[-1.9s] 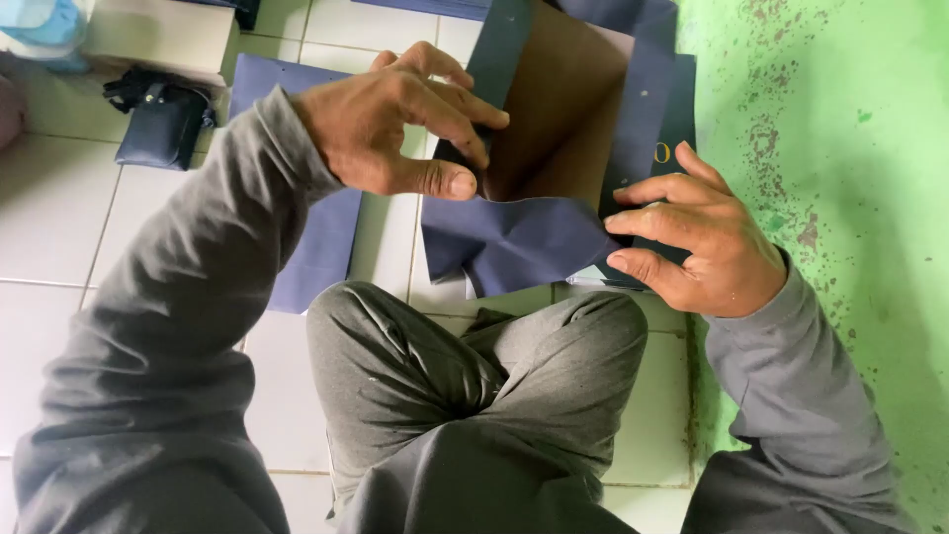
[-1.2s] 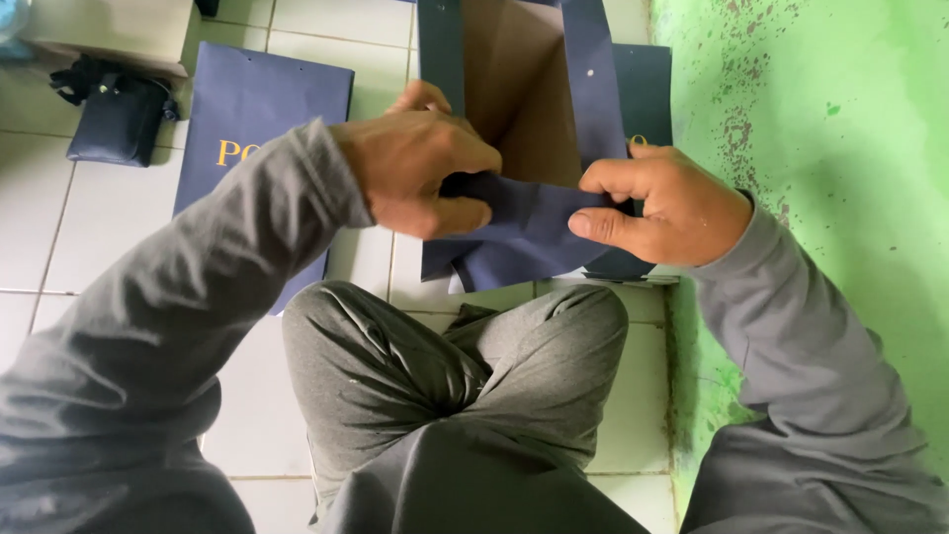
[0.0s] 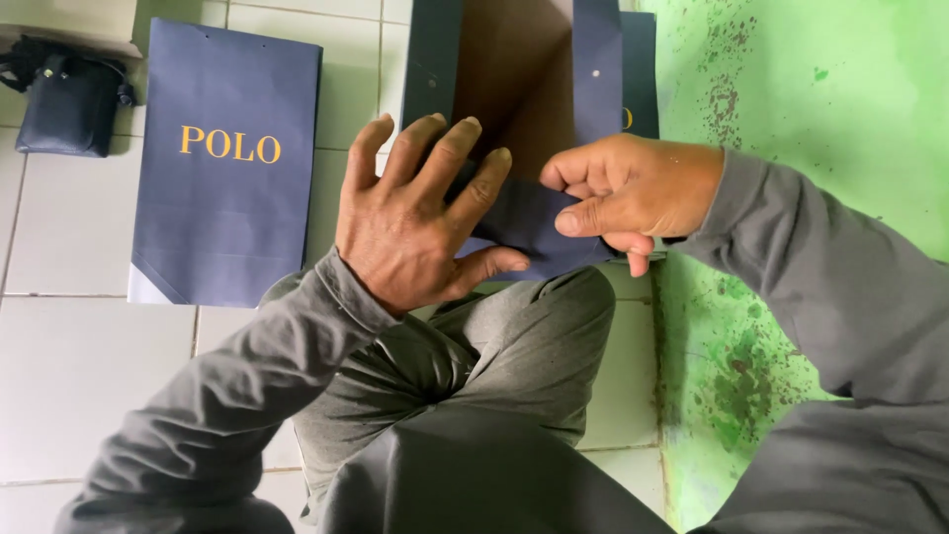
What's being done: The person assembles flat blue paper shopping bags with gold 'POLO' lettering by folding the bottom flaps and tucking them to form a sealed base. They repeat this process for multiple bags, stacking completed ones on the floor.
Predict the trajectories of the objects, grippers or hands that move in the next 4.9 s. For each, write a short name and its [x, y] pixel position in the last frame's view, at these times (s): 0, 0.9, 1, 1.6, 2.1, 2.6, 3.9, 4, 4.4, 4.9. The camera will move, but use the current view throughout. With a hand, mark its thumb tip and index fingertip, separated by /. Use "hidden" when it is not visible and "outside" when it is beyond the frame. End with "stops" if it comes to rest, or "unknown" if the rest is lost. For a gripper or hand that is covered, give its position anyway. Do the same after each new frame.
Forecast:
blue POLO paper bag: [512, 119] [502, 126] [499, 124] [509, 127] [521, 130] [513, 138] [495, 152] [492, 150] [502, 140] [535, 127]
left hand: [536, 252]/[502, 151] [514, 242]/[491, 169] [508, 237]/[486, 166] [445, 224]/[398, 134] [448, 218]/[432, 180] [436, 217]/[423, 194] [467, 292]/[443, 273] [468, 294]/[444, 272] [490, 270]/[459, 254] [465, 225]/[489, 171]
right hand: [569, 226]/[539, 196] [547, 204]/[552, 181] [544, 225]/[552, 170] [545, 247]/[550, 197] [553, 257]/[547, 222] [559, 299]/[547, 230] [532, 295]/[539, 297] [530, 296]/[526, 285] [525, 296]/[552, 281] [539, 239]/[556, 217]

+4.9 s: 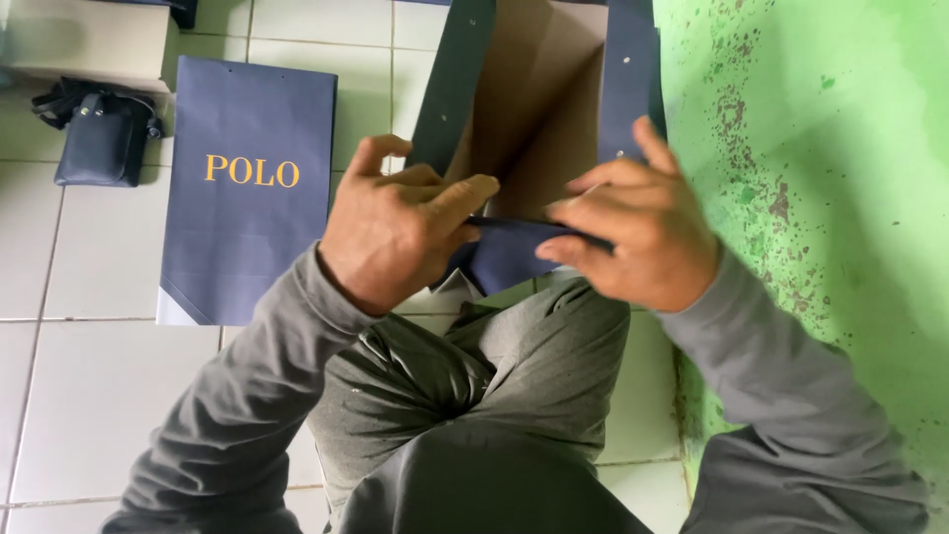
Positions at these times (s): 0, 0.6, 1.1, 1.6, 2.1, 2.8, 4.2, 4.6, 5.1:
blue POLO paper bag: [531, 133] [553, 136] [534, 131] [509, 122] [517, 122] [482, 134] [454, 130] [422, 128] [400, 126]
left hand: [466, 231]/[486, 178] [464, 281]/[484, 215] [499, 245]/[506, 228] [531, 237]/[510, 220] [511, 226]/[494, 222] [458, 231]/[450, 220] [381, 217]/[377, 215] [317, 182]/[317, 173] [403, 217]/[400, 213]
right hand: [539, 243]/[556, 221] [556, 223]/[552, 230] [621, 223]/[621, 216] [581, 231]/[584, 222] [578, 208]/[593, 207] [563, 228]/[568, 222] [524, 212]/[530, 206] [551, 192]/[557, 186] [533, 235]/[519, 209]

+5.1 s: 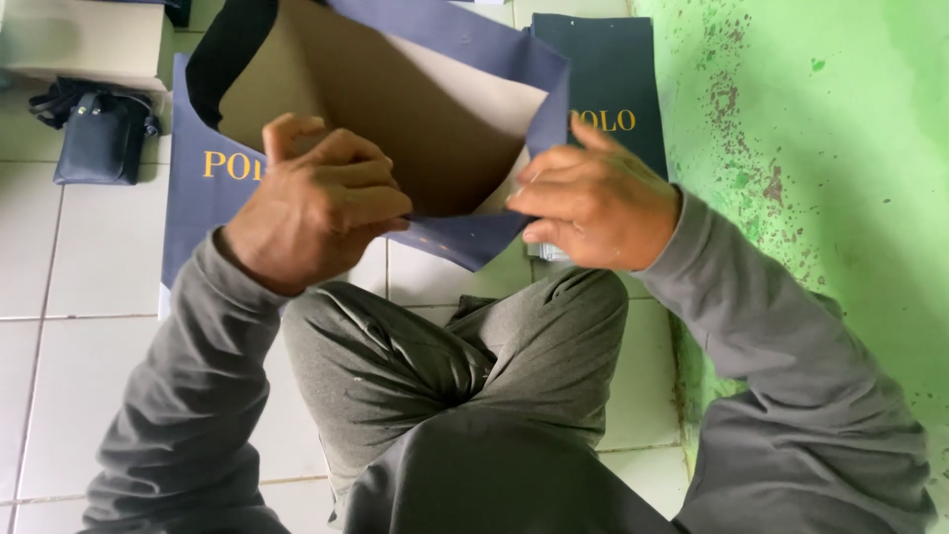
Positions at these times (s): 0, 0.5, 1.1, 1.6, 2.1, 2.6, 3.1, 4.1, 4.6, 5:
blue POLO paper bag: [397, 126] [392, 138] [393, 137] [412, 129] [426, 135] [436, 138] [474, 137] [461, 151] [475, 155] [475, 153]
left hand: [402, 217]/[398, 213] [446, 236]/[439, 206] [454, 249]/[435, 236] [443, 263]/[438, 238] [442, 245]/[422, 236] [396, 217]/[375, 228] [428, 242]/[433, 214] [391, 214]/[367, 199] [419, 207]/[407, 205] [416, 218]/[405, 222]
right hand: [532, 234]/[517, 208] [493, 228]/[507, 216] [491, 241]/[518, 235] [497, 244]/[527, 247] [493, 234]/[501, 227] [498, 233]/[499, 223] [483, 227]/[486, 218] [506, 189]/[510, 175] [458, 201]/[467, 202] [446, 214]/[463, 218]

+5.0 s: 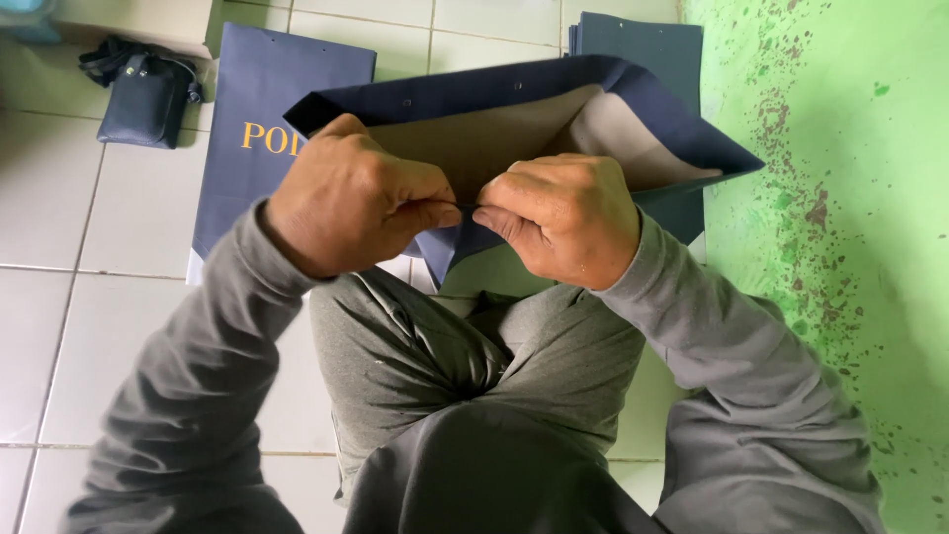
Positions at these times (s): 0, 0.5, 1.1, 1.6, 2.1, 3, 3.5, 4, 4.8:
blue POLO paper bag: [512, 148] [513, 140] [474, 143] [483, 135] [502, 130] [520, 139] [520, 161] [523, 149] [530, 174]
left hand: [446, 210]/[434, 214] [420, 206]/[419, 190] [378, 220]/[370, 226] [375, 215]/[369, 181] [378, 151]/[359, 121] [393, 129]/[355, 48] [453, 345]/[376, 151] [422, 219]/[370, 141] [408, 212]/[393, 179]
right hand: [478, 208]/[496, 213] [468, 211]/[492, 220] [565, 200]/[574, 201] [661, 185]/[667, 173] [697, 117]/[695, 92] [670, 145]/[685, 108] [665, 153]/[665, 126] [645, 176]/[662, 152] [691, 133]/[681, 107]

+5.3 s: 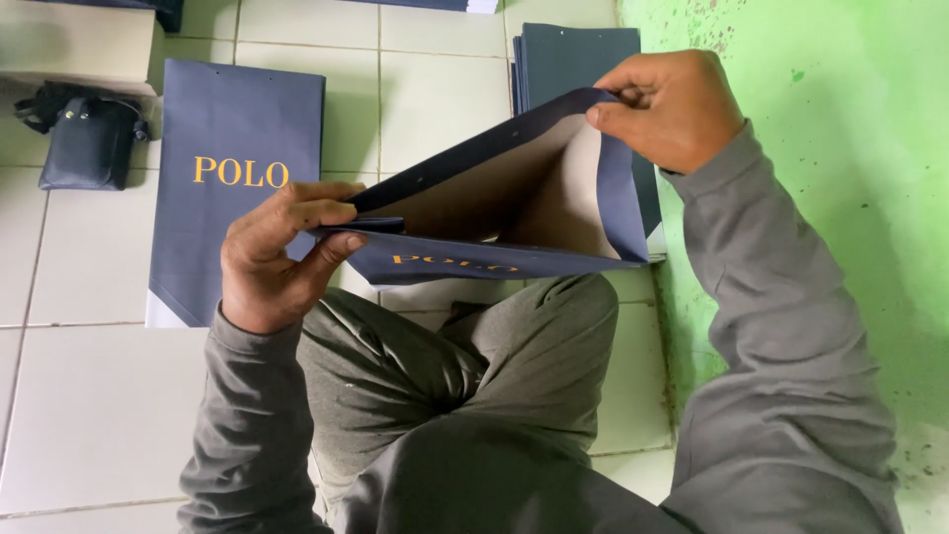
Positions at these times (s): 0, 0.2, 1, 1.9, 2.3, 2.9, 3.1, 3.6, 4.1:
blue POLO paper bag: [497, 200] [496, 202] [493, 204] [447, 208] [446, 213] stops
left hand: [371, 244]/[349, 218] [368, 247]/[351, 226] [358, 240]/[340, 221] [343, 223]/[322, 211] [330, 207]/[343, 163] [391, 185]/[376, 179] [408, 176]/[389, 182] [446, 161]/[427, 183] [456, 168]/[431, 187]
right hand: [599, 113]/[597, 94] [611, 103]/[598, 94] [592, 85]/[586, 47] [574, 199]/[568, 123] [554, 176]/[582, 128] [510, 175]/[535, 179] [515, 169]/[546, 176] [506, 166]/[533, 171] [569, 166]/[568, 159]

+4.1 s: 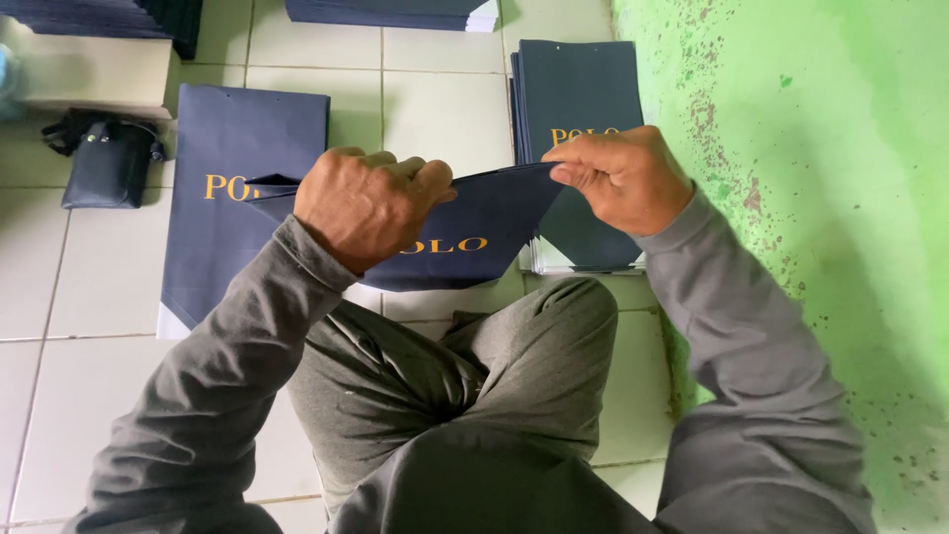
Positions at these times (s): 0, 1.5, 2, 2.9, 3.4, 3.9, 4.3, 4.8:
blue POLO paper bag: [433, 225] [419, 235] [430, 226] [426, 215] [435, 210] [460, 164] [439, 150] [402, 188]
left hand: [440, 176]/[416, 195] [503, 176]/[480, 181] [400, 193]/[339, 187] [290, 162]/[284, 172] [342, 230]/[330, 242] [369, 237]/[350, 251] [393, 274]/[372, 250] [360, 254]/[330, 216]
right hand: [551, 170]/[550, 164] [527, 168]/[518, 162] [553, 165]/[551, 158] [511, 167]/[534, 153] [523, 207]/[531, 224] [513, 240]/[516, 229] [523, 192]/[525, 194] [490, 194]/[492, 191]

